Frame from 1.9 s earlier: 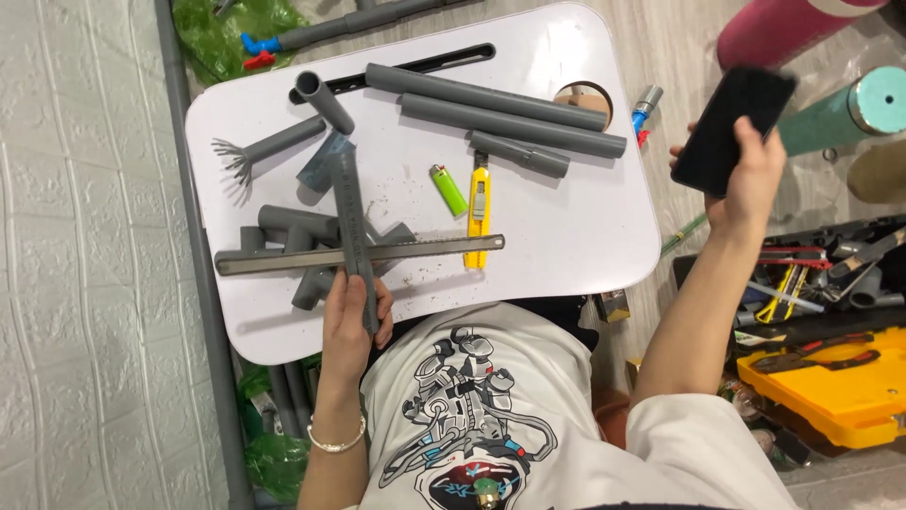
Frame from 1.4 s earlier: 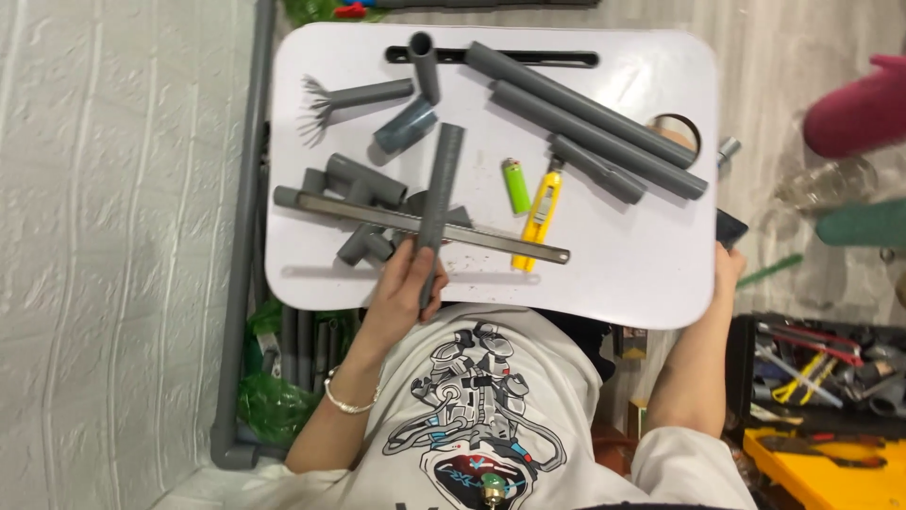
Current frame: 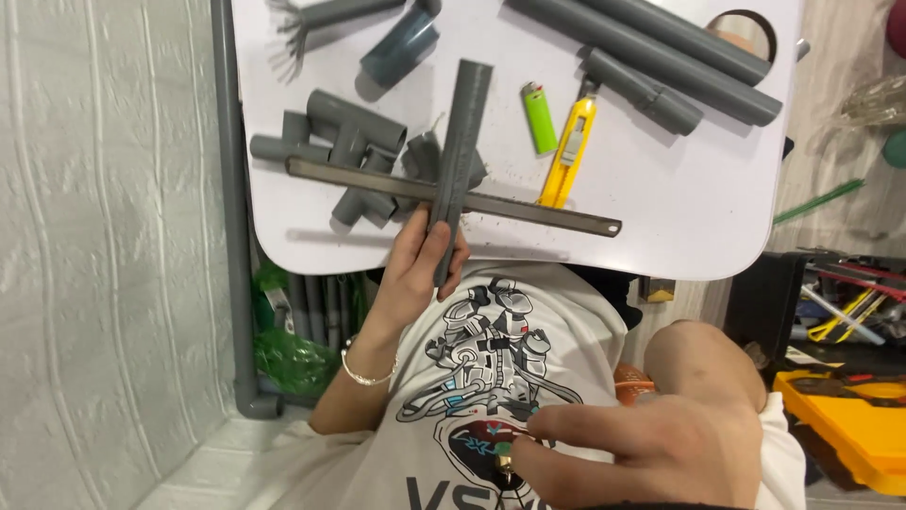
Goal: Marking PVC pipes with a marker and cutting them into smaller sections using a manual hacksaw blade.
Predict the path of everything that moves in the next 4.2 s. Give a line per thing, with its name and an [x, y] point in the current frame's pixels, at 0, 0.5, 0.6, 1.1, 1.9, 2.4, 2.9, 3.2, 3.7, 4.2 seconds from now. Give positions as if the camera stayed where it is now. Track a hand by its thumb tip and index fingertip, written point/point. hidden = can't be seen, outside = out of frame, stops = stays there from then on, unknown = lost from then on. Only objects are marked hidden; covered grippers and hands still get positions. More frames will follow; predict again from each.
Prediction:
short gray PVC pipe: [457, 170] [452, 158] [445, 158] [398, 186] [428, 57] [441, 65] [429, 69] [398, 49] [449, 73] [435, 70]
metal hacksaw blade: [453, 197] [441, 194] [431, 196] [492, 156] [497, 130] [414, 65] [418, 68] [501, 131] [418, 70] [408, 67]
left hand: [438, 225]/[459, 236] [427, 226]/[450, 225] [422, 227]/[440, 241] [460, 202]/[457, 108] outside/[494, 81] [468, 6]/[494, 87] [471, 17]/[445, 86] outside/[439, 67] [485, 17]/[496, 94] [493, 28]/[478, 97]
right hand: [540, 432]/[568, 400] [524, 346]/[526, 323] [511, 249]/[502, 208] [617, 201]/[529, 156] [594, 183]/[516, 135] [582, 170]/[502, 125] [582, 183]/[508, 135] [588, 182]/[524, 137] [591, 200]/[512, 135] [583, 199]/[508, 140]

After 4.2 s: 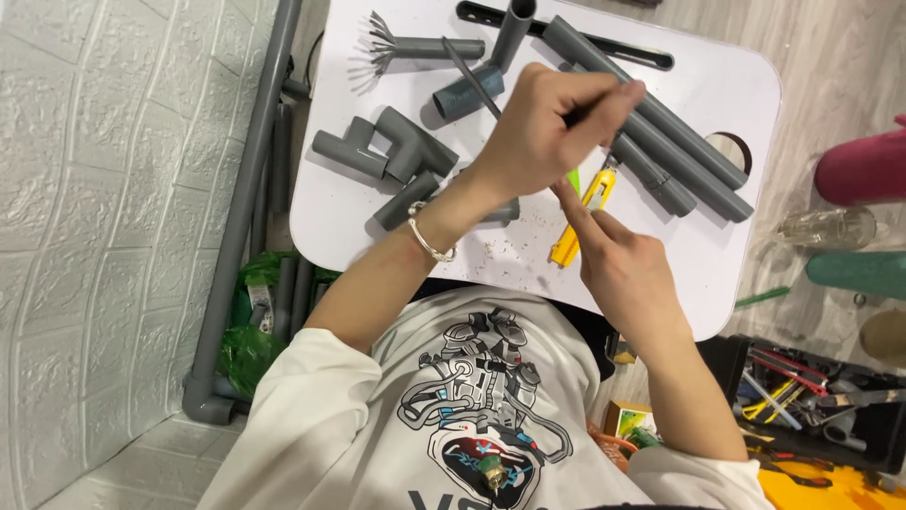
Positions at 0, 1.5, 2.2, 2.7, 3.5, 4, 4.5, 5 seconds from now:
short gray PVC pipe: [573, 116] [567, 122] [576, 122] [552, 117] [572, 135] [581, 139] [565, 126] [573, 134]
metal hacksaw blade: [491, 108] [555, 198] [493, 107] [561, 197] [501, 121] [507, 122] [497, 108] [502, 114]
left hand: [643, 98]/[593, 144] [629, 93]/[592, 146] [638, 96]/[576, 132] [610, 93]/[563, 129] [627, 115]/[581, 146] [635, 117]/[585, 146] [622, 106]/[573, 142] [626, 115]/[574, 151]
right hand: [613, 246]/[564, 185] [624, 267]/[580, 215] [621, 252]/[570, 192] [614, 247]/[580, 203] [604, 239]/[567, 191] [603, 245]/[565, 197] [601, 246]/[564, 198] [599, 245]/[570, 202]

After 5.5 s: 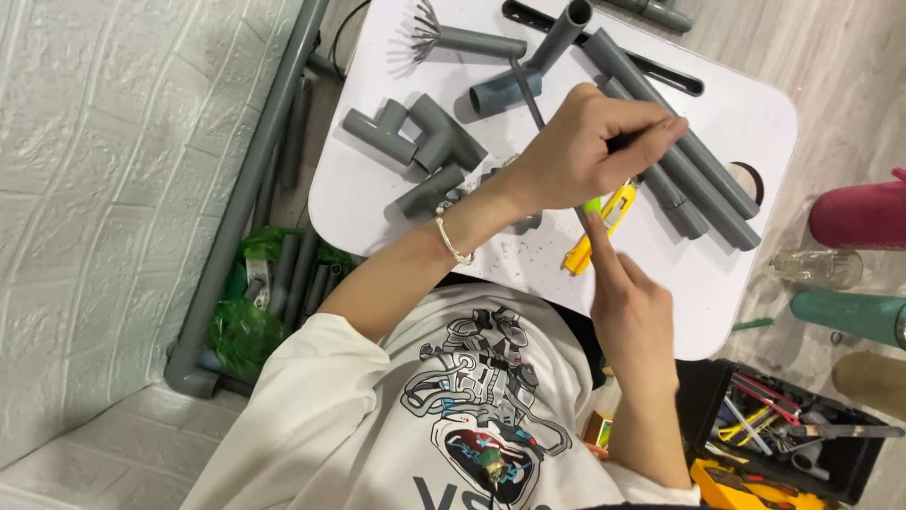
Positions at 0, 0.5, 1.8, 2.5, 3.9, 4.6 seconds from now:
short gray PVC pipe: [617, 143] [626, 127] [619, 122] [633, 144] [644, 143] [638, 131]
metal hacksaw blade: [537, 118] [581, 207] [554, 191] [517, 84] [538, 119] [534, 118]
left hand: [681, 128]/[622, 162] [690, 115]/[620, 146] [686, 112]/[629, 162] [696, 131]/[637, 172] [707, 127]/[634, 155] [702, 124]/[631, 145]
right hand: [613, 266]/[594, 219] [631, 287]/[599, 219] [602, 280]/[582, 221] [595, 265]/[575, 205] [643, 269]/[593, 188] [648, 267]/[596, 185]

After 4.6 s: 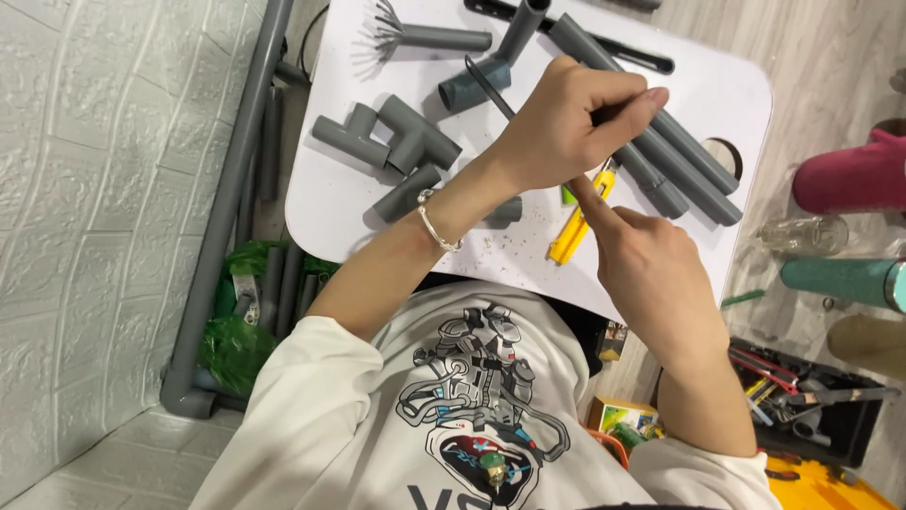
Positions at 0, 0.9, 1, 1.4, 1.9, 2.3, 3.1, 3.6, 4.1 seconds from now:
short gray PVC pipe: [604, 115] [610, 127] [603, 123] hidden hidden hidden [622, 128] [625, 130] [639, 136]
metal hacksaw blade: [505, 109] [517, 135] [516, 136] [543, 150] [563, 144] [556, 148] [513, 139] [615, 186] [624, 189]
left hand: [666, 103]/[599, 130] [656, 110]/[625, 146] [644, 108]/[619, 143] [638, 120]/[625, 155] [614, 116]/[616, 149] [633, 113]/[630, 145] [675, 100]/[640, 136] [688, 106]/[639, 148] [690, 110]/[639, 150]
right hand: [631, 251]/[573, 173] [619, 206]/[609, 207] [626, 207]/[620, 206] [679, 210]/[686, 218] [716, 201]/[703, 192] [704, 212]/[703, 216] [665, 208]/[661, 219] [671, 218]/[665, 227] [662, 221]/[670, 231]

